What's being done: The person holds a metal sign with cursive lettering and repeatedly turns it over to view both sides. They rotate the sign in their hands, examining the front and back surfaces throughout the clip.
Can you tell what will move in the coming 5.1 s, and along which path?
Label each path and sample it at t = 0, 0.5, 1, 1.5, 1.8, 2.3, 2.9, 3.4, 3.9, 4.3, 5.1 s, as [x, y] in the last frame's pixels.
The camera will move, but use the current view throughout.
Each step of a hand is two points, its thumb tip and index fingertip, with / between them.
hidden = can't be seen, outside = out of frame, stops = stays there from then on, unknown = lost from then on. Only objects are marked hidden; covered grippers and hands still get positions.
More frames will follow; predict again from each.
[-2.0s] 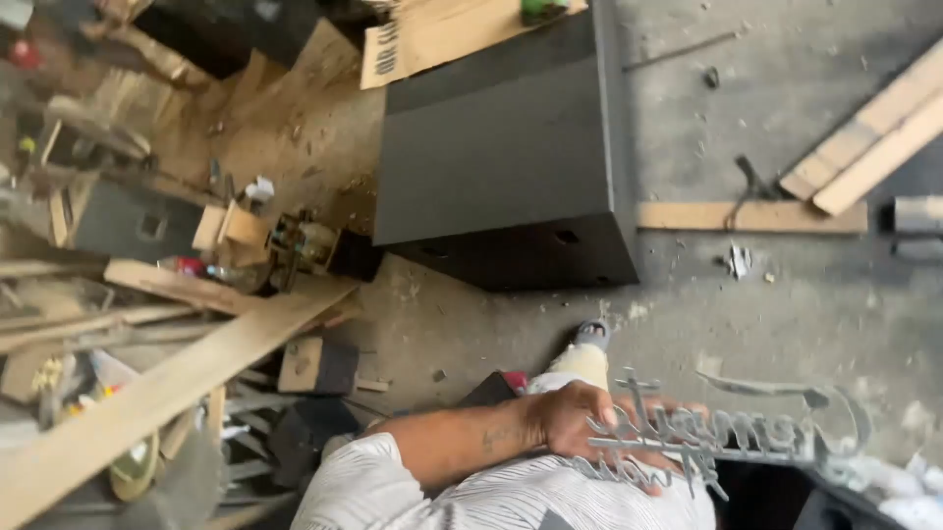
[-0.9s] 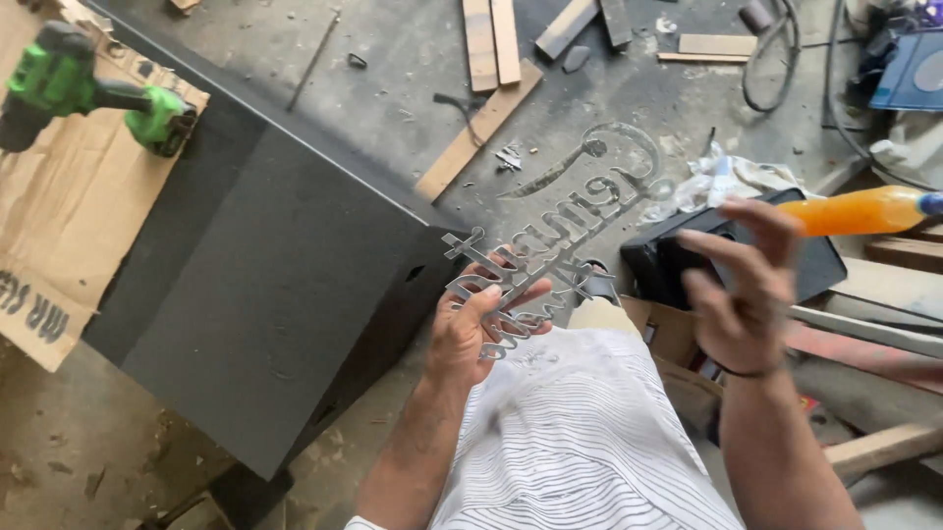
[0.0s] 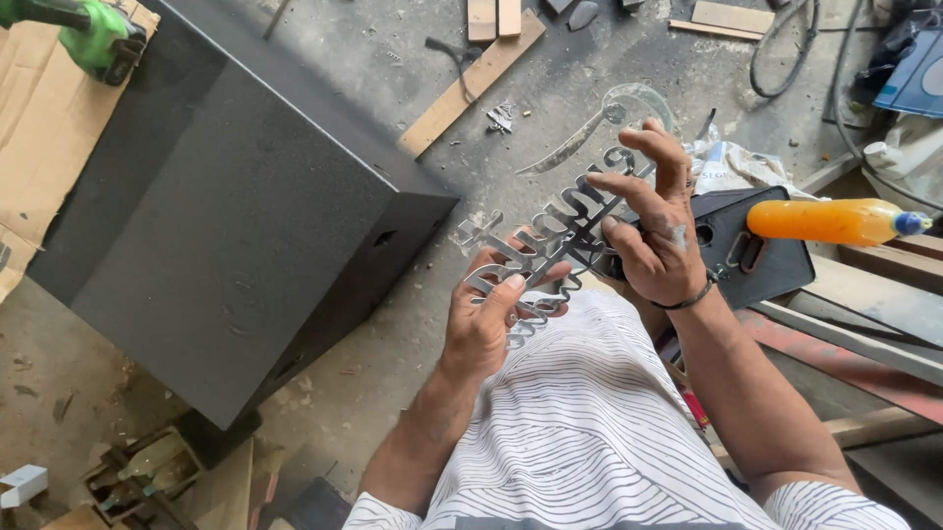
metal cursive-lettering sign: [567, 211] [565, 210] [560, 208] [564, 211] [561, 214] [559, 215] [557, 213] [553, 215] [531, 219] [560, 238] [597, 230]
left hand: [520, 276]/[530, 244] [522, 279]/[533, 242] [518, 281]/[528, 242] [519, 276]/[529, 246] [521, 282]/[528, 247] [517, 278]/[524, 245] [513, 276]/[518, 255] [508, 283]/[513, 246] [496, 286]/[491, 242] [537, 280]/[529, 248] [571, 279]/[566, 244]
right hand: [606, 219]/[589, 183] [595, 223]/[577, 185] [611, 231]/[587, 197] [603, 228]/[579, 192] [596, 229]/[573, 197] [606, 228]/[577, 194] [625, 241]/[602, 211] [617, 245]/[607, 209] [653, 269]/[672, 240] [702, 296]/[725, 274] [860, 335]/[853, 299]

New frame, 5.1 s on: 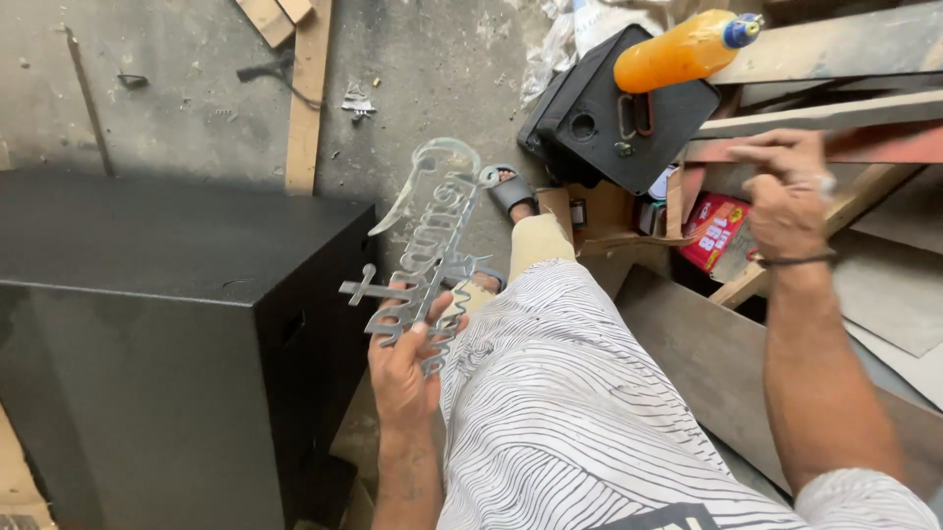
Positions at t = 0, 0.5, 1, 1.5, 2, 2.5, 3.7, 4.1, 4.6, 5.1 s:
metal cursive-lettering sign: [427, 253] [438, 275] [424, 285] [415, 284] [406, 294] [402, 302] [403, 291] [385, 282] [417, 240] [351, 225]
left hand: [424, 324]/[408, 283] [418, 353]/[418, 314] [414, 372]/[403, 323] [407, 373]/[396, 321] [396, 376]/[396, 330] [391, 384]/[393, 336] [388, 383]/[378, 333] [359, 349]/[350, 314] [404, 302]/[409, 279] [362, 293]/[360, 270]
right hand: [759, 184]/[734, 150] [486, 292]/[444, 278] [450, 303]/[403, 279] [460, 295]/[416, 275] [453, 293]/[395, 284] [442, 320]/[389, 281] [567, 228]/[546, 180] [642, 206]/[647, 162] [512, 114]/[525, 98] unknown

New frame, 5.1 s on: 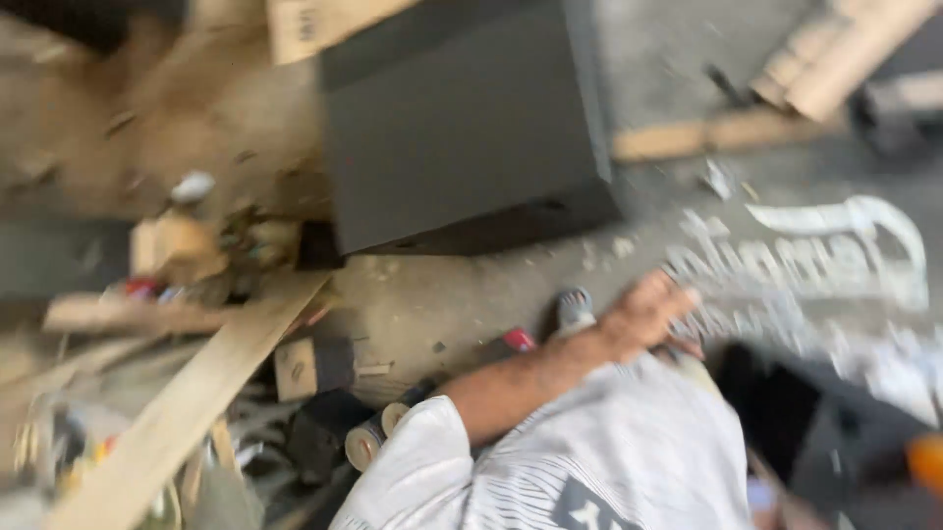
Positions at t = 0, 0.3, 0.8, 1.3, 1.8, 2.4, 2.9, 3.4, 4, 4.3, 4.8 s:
metal cursive-lettering sign: [781, 275] [828, 283] [842, 308] [833, 304] [834, 307] [829, 304] [830, 302] [831, 301] [829, 304] stops
left hand: [699, 298]/[709, 285] [702, 306]/[713, 310] [714, 325]/[728, 304] [711, 320]/[718, 303] [709, 318]/[713, 302] [707, 316]/[707, 304] [702, 313]/[709, 304] [700, 313]/[712, 296] [701, 313]/[704, 302] stops

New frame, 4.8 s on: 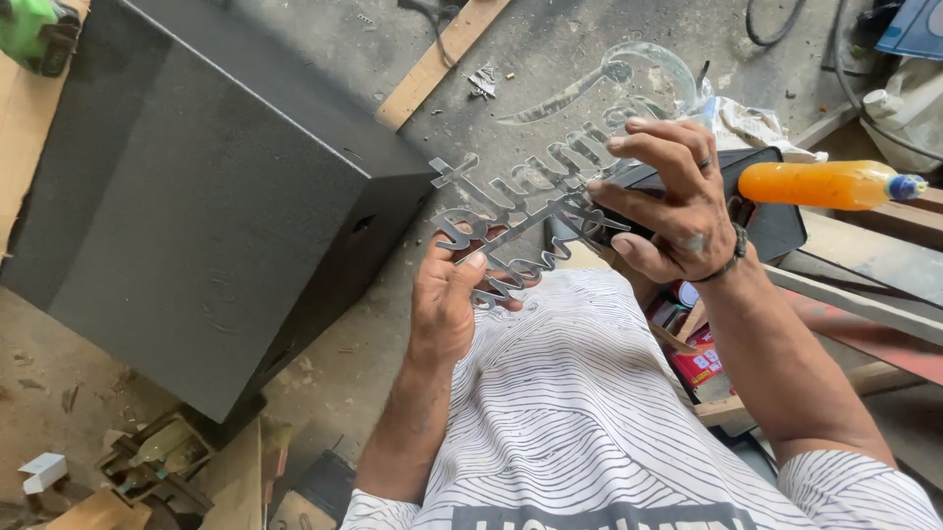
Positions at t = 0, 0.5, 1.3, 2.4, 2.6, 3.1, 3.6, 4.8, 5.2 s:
metal cursive-lettering sign: [558, 172] [555, 168] [553, 202] [565, 177] [563, 175] [560, 171] [550, 171] [545, 189] [547, 188]
left hand: [483, 255]/[484, 237] [472, 256]/[471, 231] [513, 248]/[509, 230] [496, 283]/[497, 250] [495, 284]/[495, 251] [497, 283]/[496, 249] [489, 278]/[489, 245] [485, 290]/[486, 261] [488, 289]/[486, 257]
right hand: [614, 241]/[587, 193] [774, 170]/[769, 143] [690, 259]/[706, 235] [679, 181]/[687, 127] [674, 179]/[680, 115] [650, 189]/[655, 128] [665, 232]/[656, 181] [696, 185]/[691, 122] [654, 232]/[642, 177]

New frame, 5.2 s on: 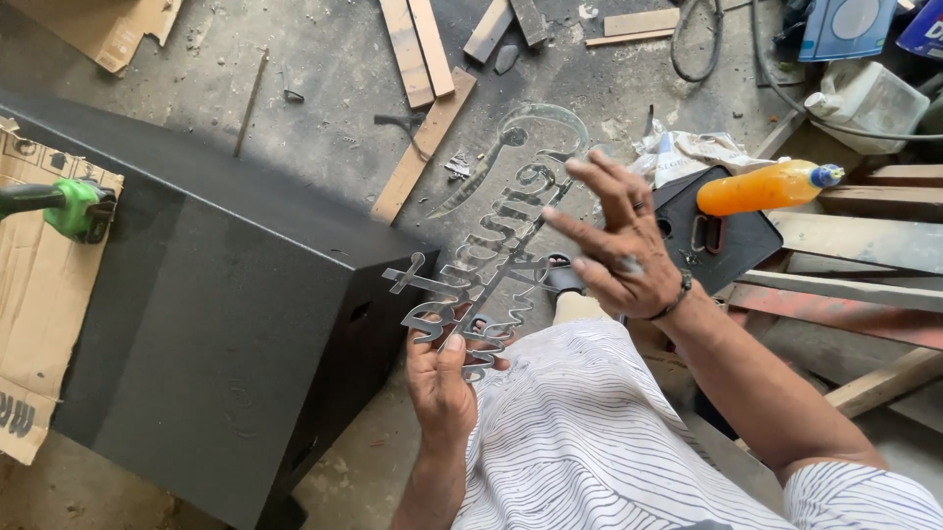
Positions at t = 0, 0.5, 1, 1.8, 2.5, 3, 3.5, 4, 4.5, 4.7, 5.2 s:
metal cursive-lettering sign: [491, 240] [487, 238] [445, 232] [497, 225] [475, 228] [454, 253] [470, 258] [467, 260] [454, 261] [453, 257] [463, 252]
left hand: [457, 337]/[453, 309] [455, 330]/[449, 297] [404, 297]/[403, 278] [443, 258]/[427, 245] [369, 223]/[406, 215] [436, 279]/[414, 239] [429, 263]/[443, 238] [430, 271]/[442, 244] [420, 267]/[433, 239] [417, 263]/[429, 237] [424, 255]/[428, 234]
right hand: [576, 255]/[547, 213] [566, 300]/[524, 258] [634, 282]/[642, 252] [679, 289]/[689, 265] [651, 210]/[607, 182] [611, 271]/[587, 224] [473, 244]/[432, 192] [455, 220]/[420, 162] [449, 255]/[411, 202] [451, 281]/[410, 234] [533, 282]/[496, 253]

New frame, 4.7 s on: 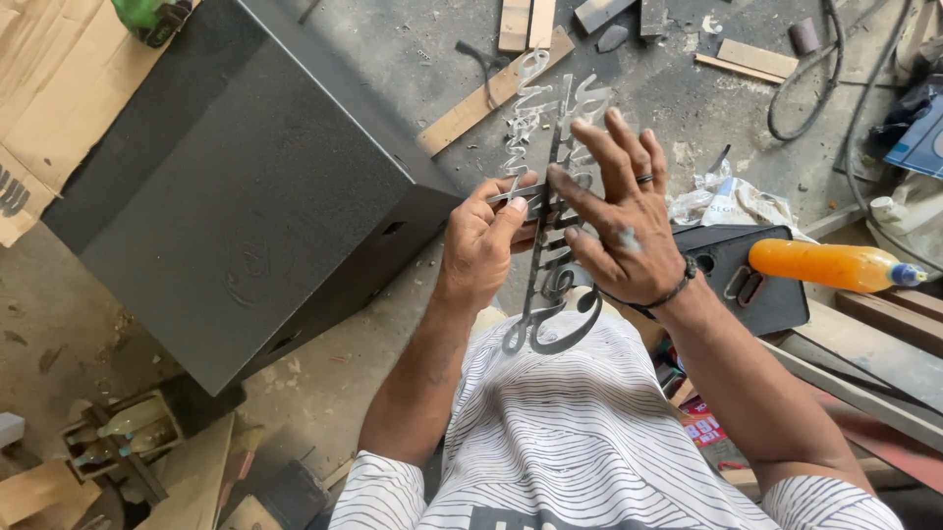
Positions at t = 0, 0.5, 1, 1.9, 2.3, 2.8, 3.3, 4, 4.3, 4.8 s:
metal cursive-lettering sign: [558, 209] [555, 208] [530, 235] [564, 191] [566, 219] [558, 230] [557, 235] [557, 246] [537, 249] [537, 249]
left hand: [524, 200]/[539, 179] [517, 195]/[525, 176] [503, 211]/[507, 206] [524, 172]/[523, 176] [524, 184]/[530, 185] [515, 199]/[524, 194] [514, 203]/[521, 200] [511, 208]/[517, 207] [495, 209]/[499, 211] [500, 206]/[502, 219]
right hand: [567, 230]/[550, 167] [647, 263]/[620, 221] [705, 333]/[732, 310] [759, 255]/[758, 235] [673, 168]/[637, 130] [630, 158]/[596, 103] [647, 151]/[610, 105] [710, 78]/[687, 29] [777, 73]/[783, 14] [640, 177]/[584, 126]

